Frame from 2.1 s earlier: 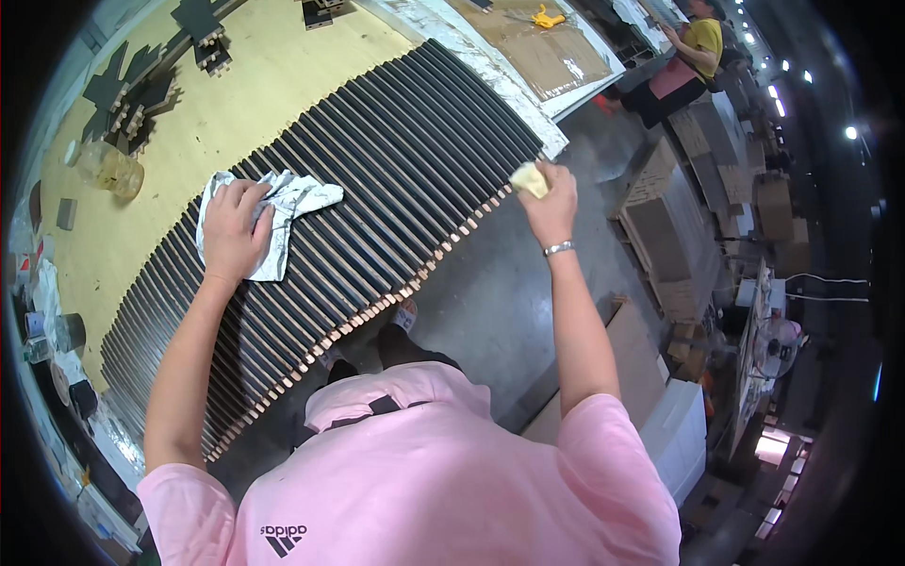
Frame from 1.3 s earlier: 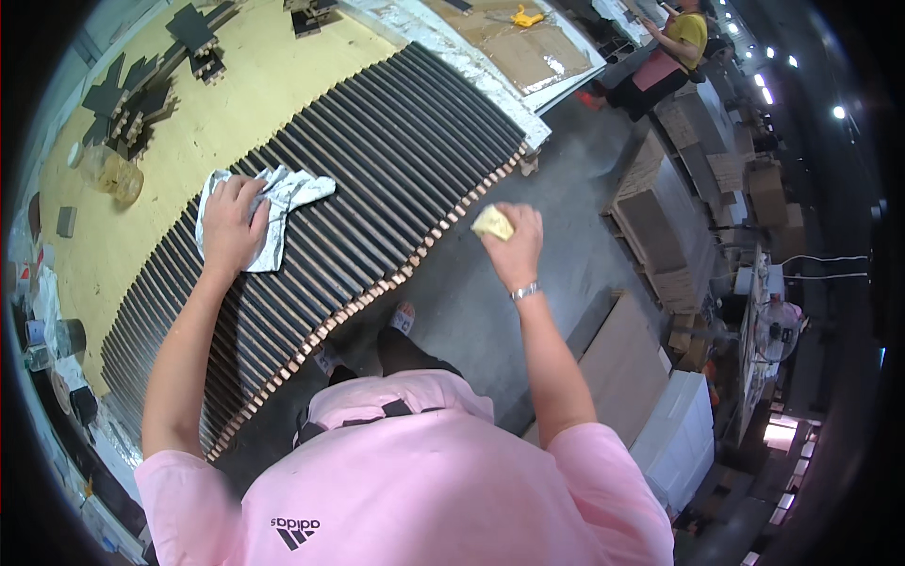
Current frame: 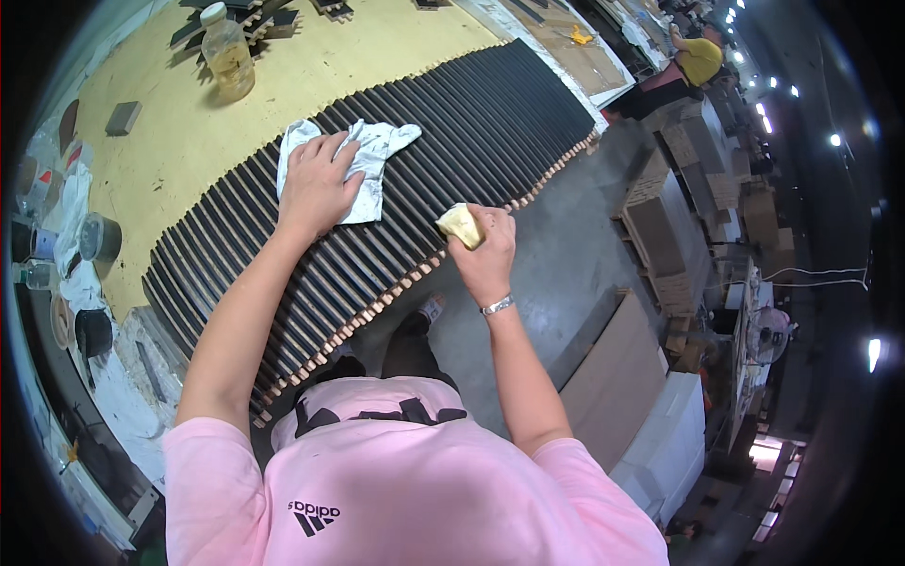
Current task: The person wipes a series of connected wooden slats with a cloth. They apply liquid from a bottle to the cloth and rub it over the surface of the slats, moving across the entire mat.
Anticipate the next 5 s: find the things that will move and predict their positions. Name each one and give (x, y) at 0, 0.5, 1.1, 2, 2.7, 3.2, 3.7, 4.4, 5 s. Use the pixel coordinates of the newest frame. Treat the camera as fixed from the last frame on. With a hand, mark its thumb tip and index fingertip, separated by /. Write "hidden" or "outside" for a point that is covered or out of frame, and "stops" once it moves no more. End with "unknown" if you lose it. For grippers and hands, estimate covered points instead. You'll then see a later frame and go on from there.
stained white cloth: (359, 164) (359, 166) (360, 164) (362, 162) (262, 222) stops
yellow sponge pad: (460, 225) (487, 245) (457, 260) (421, 284) (394, 308) (369, 322) (361, 348) (321, 374) (302, 400)
left hand: (356, 174)/(353, 145) (356, 175)/(355, 144) (356, 173)/(354, 143) (359, 170)/(356, 140) (252, 236)/(255, 210) (255, 234)/(258, 207) (259, 233)/(261, 206) stops
right hand: (461, 236)/(472, 211) (481, 251)/(488, 225) (457, 269)/(462, 240) (423, 298)/(427, 269) (392, 320)/(397, 289) (366, 338)/(371, 307) (358, 357)/(356, 327) (322, 385)/(313, 358) (302, 409)/(288, 380)

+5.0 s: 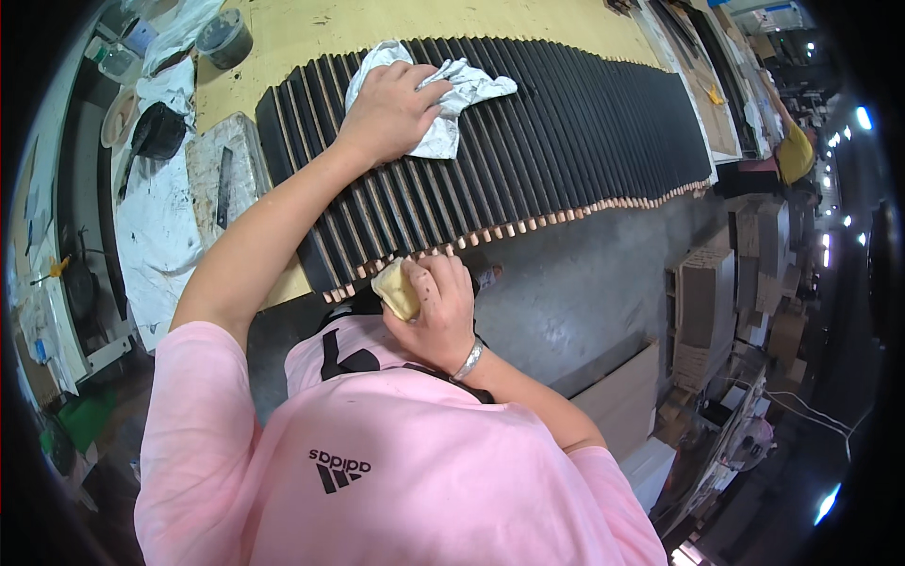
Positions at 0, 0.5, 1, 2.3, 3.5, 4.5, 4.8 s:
stained white cloth: (441, 96) (440, 95) (445, 94) (393, 94) (395, 330) (417, 304) (424, 228)
yellow sponge pad: (396, 287) (367, 295) (344, 302) (169, 206) (163, 194) stops
left hand: (433, 107)/(445, 84) (433, 106)/(443, 84) (436, 107)/(447, 84) (165, 204)/(154, 192) (304, 47)/(309, 50) (405, 119)/(420, 82) (403, 120)/(417, 83)
right hand: (390, 297)/(402, 257) (369, 309)/(373, 268) (348, 324)/(352, 286) (397, 128)/(413, 79) (402, 332)/(406, 309) (411, 330)/(410, 304) (417, 278)/(407, 242)

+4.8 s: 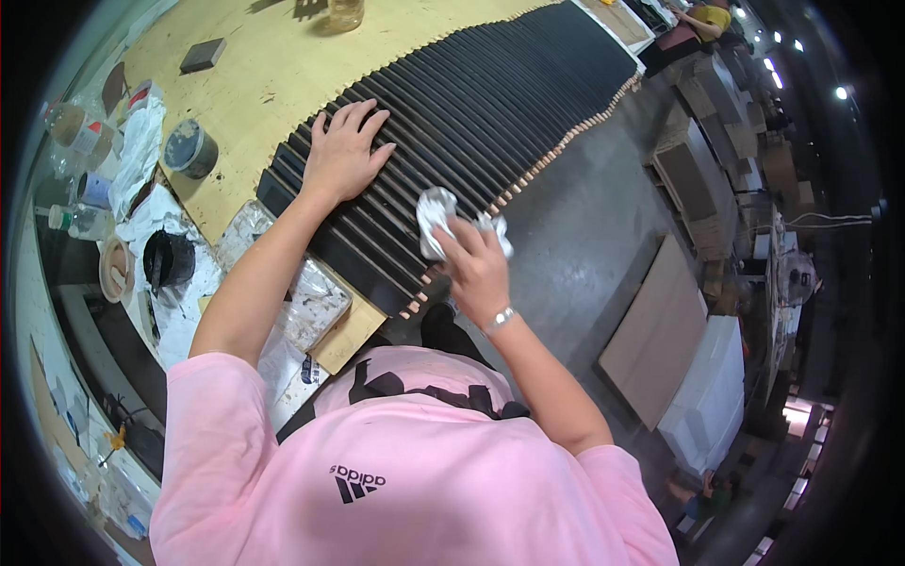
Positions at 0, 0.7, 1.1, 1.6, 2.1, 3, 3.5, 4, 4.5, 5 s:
stained white cloth: (450, 222) (510, 227) (513, 240) (476, 252) (454, 268) (546, 194) (583, 189) (590, 145) (599, 126) (577, 108)
right hand: (464, 264)/(444, 238) (502, 254)/(486, 221) (509, 270)/(503, 241) (473, 286)/(458, 264) (430, 313)/(412, 296) (546, 230)/(541, 201) (577, 216)/(577, 186) (585, 173)/(583, 140) (600, 154)/(598, 124) (585, 134)/(578, 114)

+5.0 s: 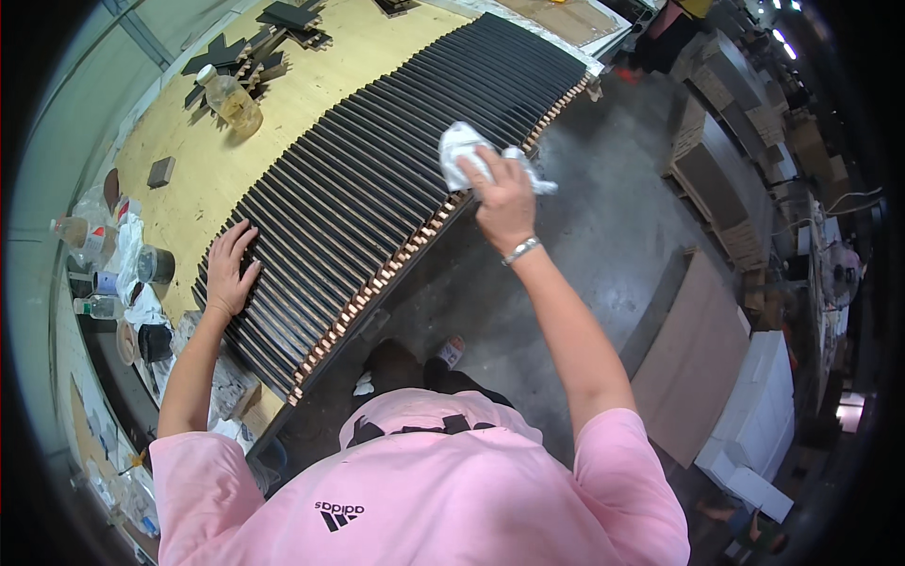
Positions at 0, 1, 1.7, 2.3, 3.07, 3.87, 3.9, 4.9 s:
stained white cloth: (471, 156) (471, 145) (517, 158) (570, 177) (588, 130) (558, 89) (562, 95) (585, 68)
left hand: (257, 265)/(252, 231) (256, 270)/(249, 236) (253, 281)/(246, 247) (332, 181)/(342, 156) (419, 106)/(411, 87) stops
right hand: (490, 186)/(472, 163) (476, 178)/(474, 147) (545, 174)/(523, 156) (587, 194)/(568, 167) (602, 146)/(587, 120) (579, 112)/(562, 89) (581, 119)/(564, 97) (593, 87)/(579, 68)

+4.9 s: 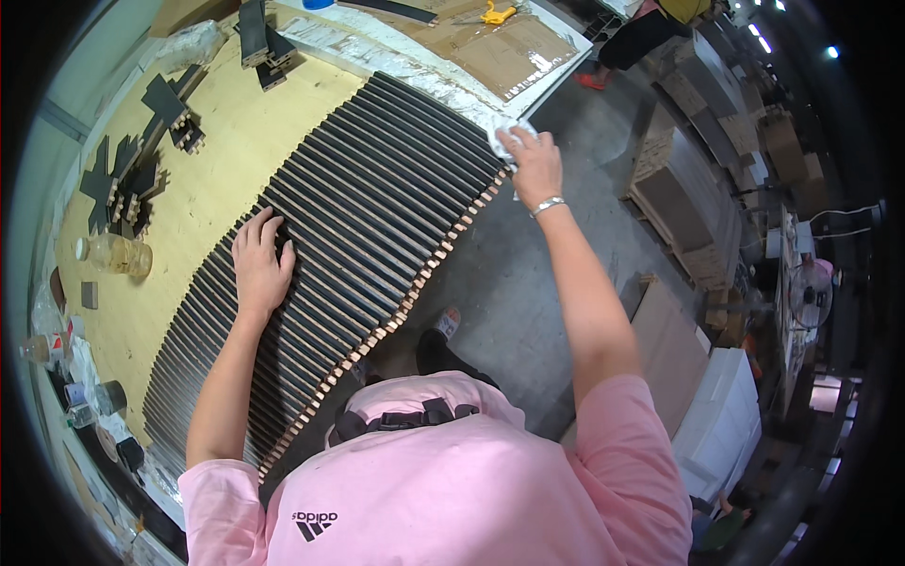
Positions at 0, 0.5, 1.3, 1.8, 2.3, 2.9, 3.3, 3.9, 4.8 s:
stained white cloth: (509, 137) (515, 149) (518, 250) (441, 212) (473, 278) (272, 227) (215, 194) (269, 239) (242, 261)
right hand: (518, 164)/(500, 139) (525, 182)/(504, 149) (528, 263)/(517, 238) (465, 246)/(444, 213) (485, 288)/(480, 250) (390, 354)/(363, 323) (395, 349)/(360, 324) stops

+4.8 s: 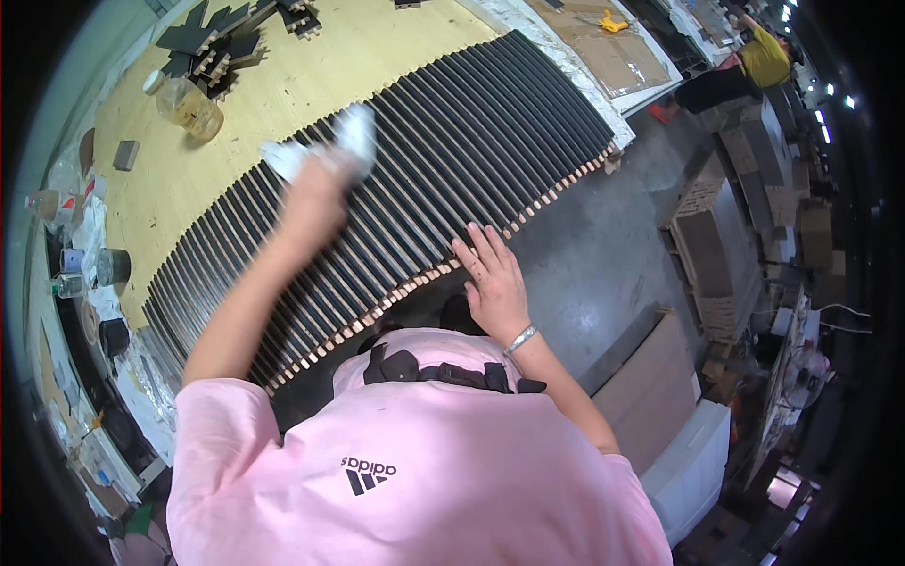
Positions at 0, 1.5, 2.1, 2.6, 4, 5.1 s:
stained white cloth: (337, 147) (375, 194) (374, 193) (375, 193) (377, 197) hidden
left hand: (331, 202)/(352, 176) (350, 177)/(345, 158) stops
right hand: (473, 282)/(454, 241) (437, 269)/(440, 269) (439, 268)/(442, 269) (440, 266)/(443, 269) (451, 270)/(450, 265) (451, 275)/(452, 269)

